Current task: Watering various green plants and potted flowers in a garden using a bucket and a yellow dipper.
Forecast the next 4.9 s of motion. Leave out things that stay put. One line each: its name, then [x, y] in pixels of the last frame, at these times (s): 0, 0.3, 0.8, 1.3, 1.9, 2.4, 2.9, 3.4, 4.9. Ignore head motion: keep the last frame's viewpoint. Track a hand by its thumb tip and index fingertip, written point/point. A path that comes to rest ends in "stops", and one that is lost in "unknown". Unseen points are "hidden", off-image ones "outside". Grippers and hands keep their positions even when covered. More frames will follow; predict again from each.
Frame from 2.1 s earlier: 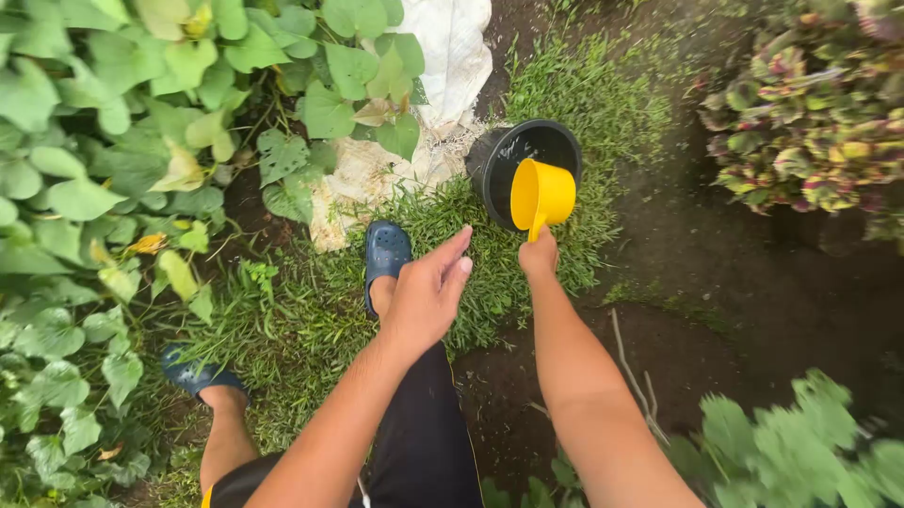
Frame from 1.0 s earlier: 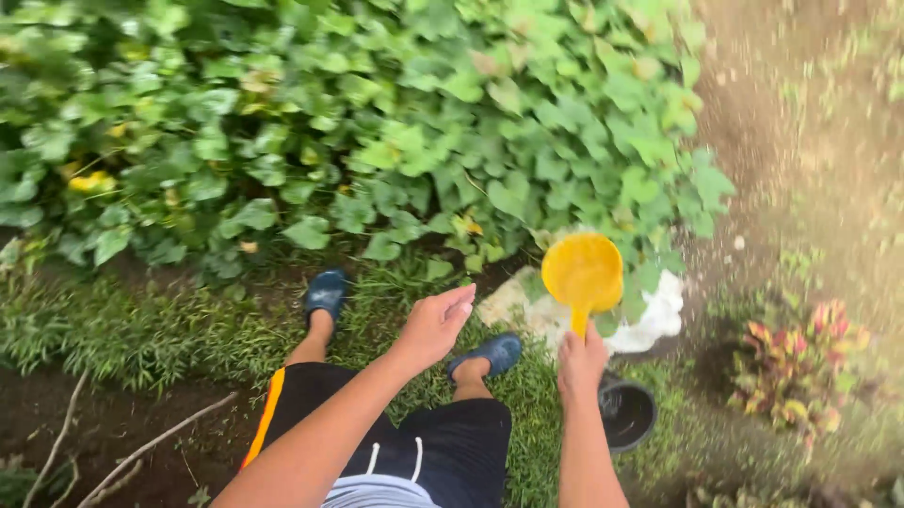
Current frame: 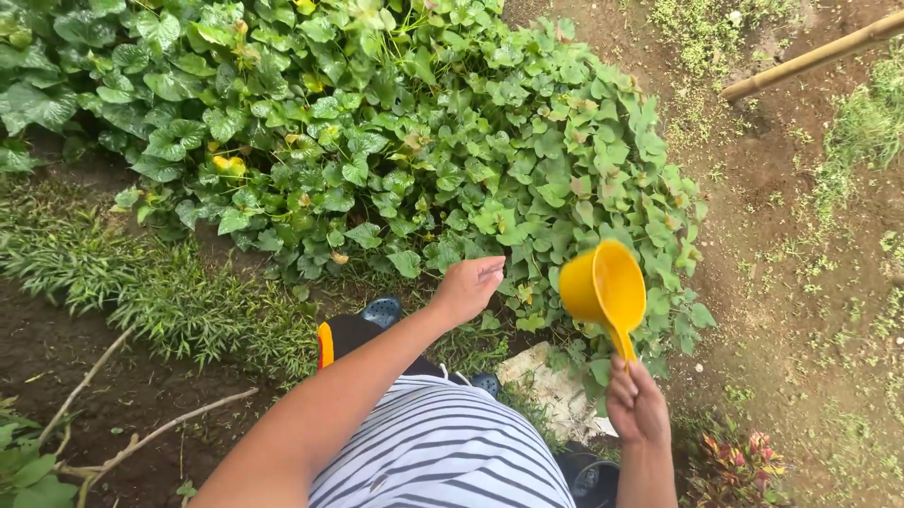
yellow plastic dipper: [603, 288] [606, 344] [606, 49] [538, 141] [547, 218] [551, 221] [581, 262] [669, 432] [667, 460]
black plastic bucket: [589, 477] [589, 477] [589, 477] [589, 477] [589, 477] [589, 477] [589, 477] [589, 477] [644, 460]
left hand: [500, 276]/[502, 258] [489, 272]/[491, 253] [461, 258]/[462, 235] [469, 249]/[470, 231] [477, 259]/[478, 241] [477, 265]/[476, 250] [515, 288]/[514, 275] [625, 368]/[622, 359] [682, 464]/[677, 459]
right hand: [636, 361]/[624, 348] [612, 362]/[612, 361] [572, 122]/[582, 89] [573, 221]/[558, 203] [554, 301]/[550, 284] [556, 293]/[553, 281] [576, 322]/[575, 322] [638, 460]/[635, 456] [667, 506]/[673, 484]

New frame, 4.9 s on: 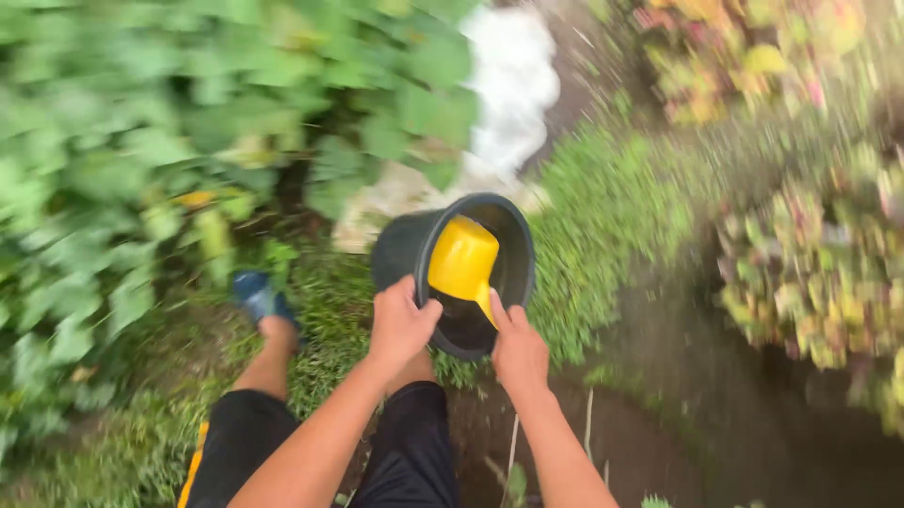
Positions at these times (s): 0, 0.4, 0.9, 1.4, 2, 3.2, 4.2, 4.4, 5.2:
yellow plastic dipper: [463, 261] [122, 381] outside hidden outside outside hidden hidden hidden
black plastic bucket: [458, 274] [31, 407] outside outside outside hidden hidden hidden hidden
left hand: [431, 300]/[419, 300] [44, 468]/[22, 489] outside outside outside unknown
right hand: [505, 335]/[492, 292] [192, 469]/[171, 405] outside unknown

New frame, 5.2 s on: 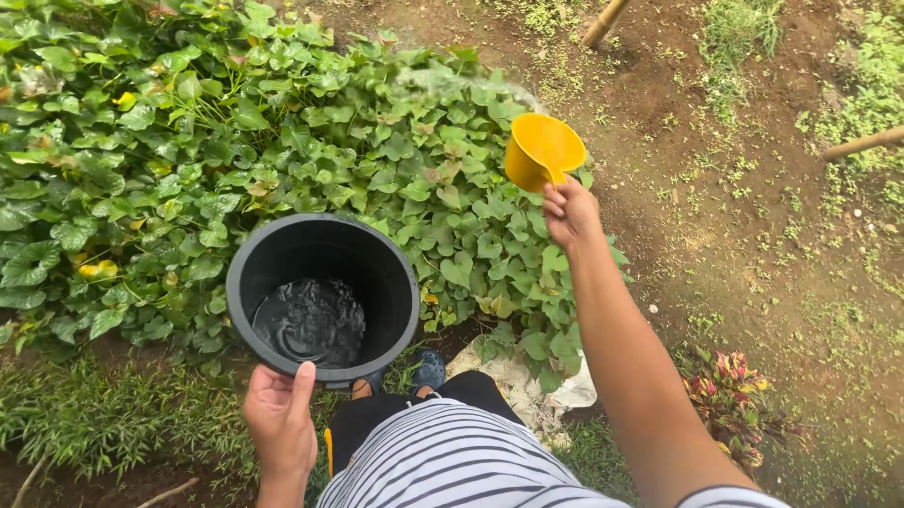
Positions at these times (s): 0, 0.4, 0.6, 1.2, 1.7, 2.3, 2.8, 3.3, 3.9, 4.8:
yellow plastic dipper: [544, 152] [587, 254] [579, 222] [607, 141] [603, 220] [502, 214] [406, 269] [374, 265] [320, 278] [359, 238]
black plastic bucket: [322, 301] [366, 285] [366, 295] [351, 300] [351, 303] [343, 292] [280, 243] [192, 200] [146, 195] [156, 193]
left hand: [304, 366]/[293, 367] [341, 346]/[334, 344] [344, 354]/[337, 352] [330, 358]/[324, 360] [339, 358]/[330, 359] [357, 364]/[339, 361] [347, 354]/[328, 357] [315, 333]/[295, 339] [283, 341]/[256, 353] [242, 331]/[209, 330]
right hand: [557, 184]/[551, 168] [612, 261]/[609, 257] [598, 219]/[597, 213] [667, 188]/[650, 171] [599, 233]/[594, 229] [539, 272]/[528, 261] [438, 318]/[433, 315] [412, 316]/[408, 314] [353, 311]/[341, 307] [389, 285]/[377, 277]

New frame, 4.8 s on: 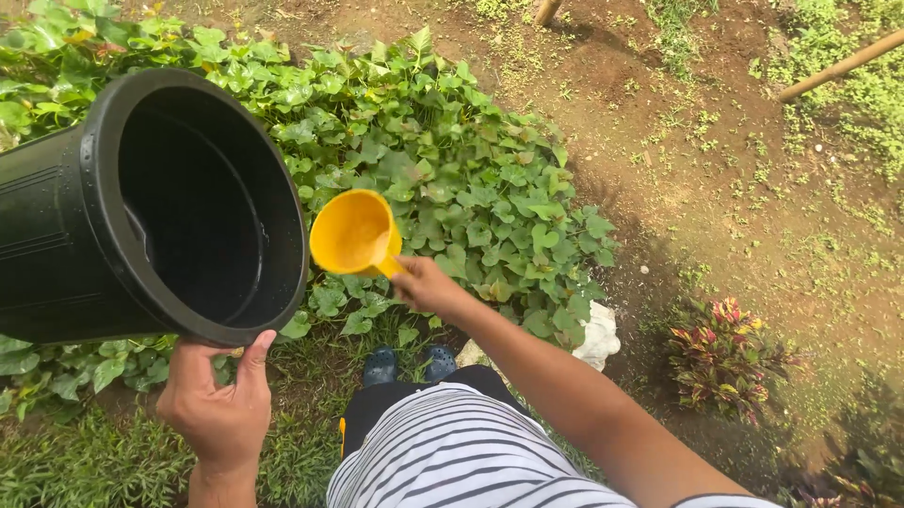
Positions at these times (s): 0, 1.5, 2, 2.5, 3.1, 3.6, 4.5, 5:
yellow plastic dipper: [356, 236] [526, 272] [674, 323] [830, 410] outside outside outside outside
black plastic bucket: [162, 212] [518, 258] [688, 331] [838, 417] outside outside outside outside
left hand: [267, 333]/[237, 337] [477, 287]/[468, 274] [649, 332]/[644, 320] [801, 405]/[802, 393] outside outside outside outside
right hand: [393, 276]/[380, 271] [552, 359]/[550, 330] [680, 387]/[691, 380] [837, 460]/[843, 471] outside outside outside outside

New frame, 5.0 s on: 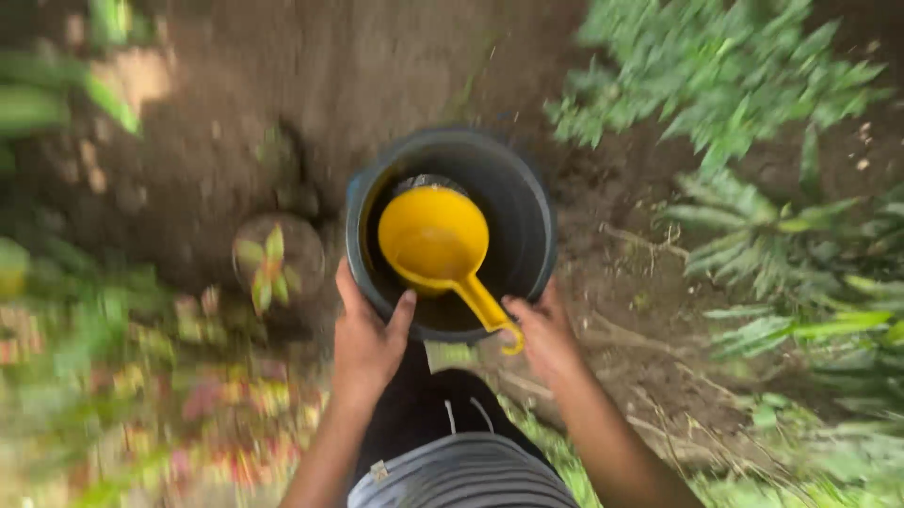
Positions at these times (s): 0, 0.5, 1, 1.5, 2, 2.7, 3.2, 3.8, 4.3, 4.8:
yellow plastic dipper: [435, 241] [392, 372] outside outside outside outside outside outside outside outside
black plastic bucket: [451, 234] [403, 376] outside outside outside outside outside outside outside outside
left hand: [410, 296]/[352, 253] [343, 413]/[323, 359] outside outside outside outside outside outside outside outside
right hand: [509, 300]/[524, 268] [423, 440]/[449, 417] outside outside outside outside outside outside outside outside

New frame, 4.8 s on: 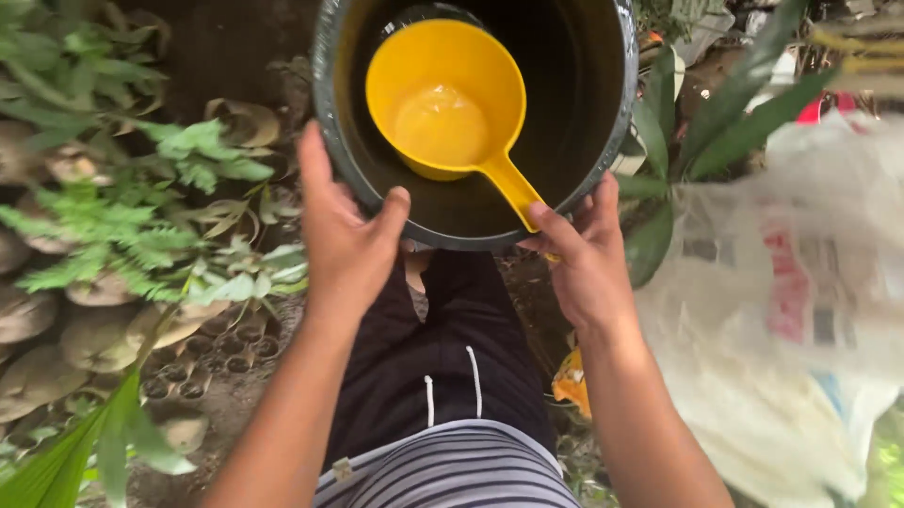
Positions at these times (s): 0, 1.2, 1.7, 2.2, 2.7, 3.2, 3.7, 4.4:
yellow plastic dipper: [448, 102] outside outside hidden hidden hidden hidden hidden
black plastic bucket: [475, 92] outside hidden hidden hidden hidden hidden hidden
left hand: [401, 190]/[331, 107] outside unknown
right hand: [538, 208]/[568, 162] outside outside unknown

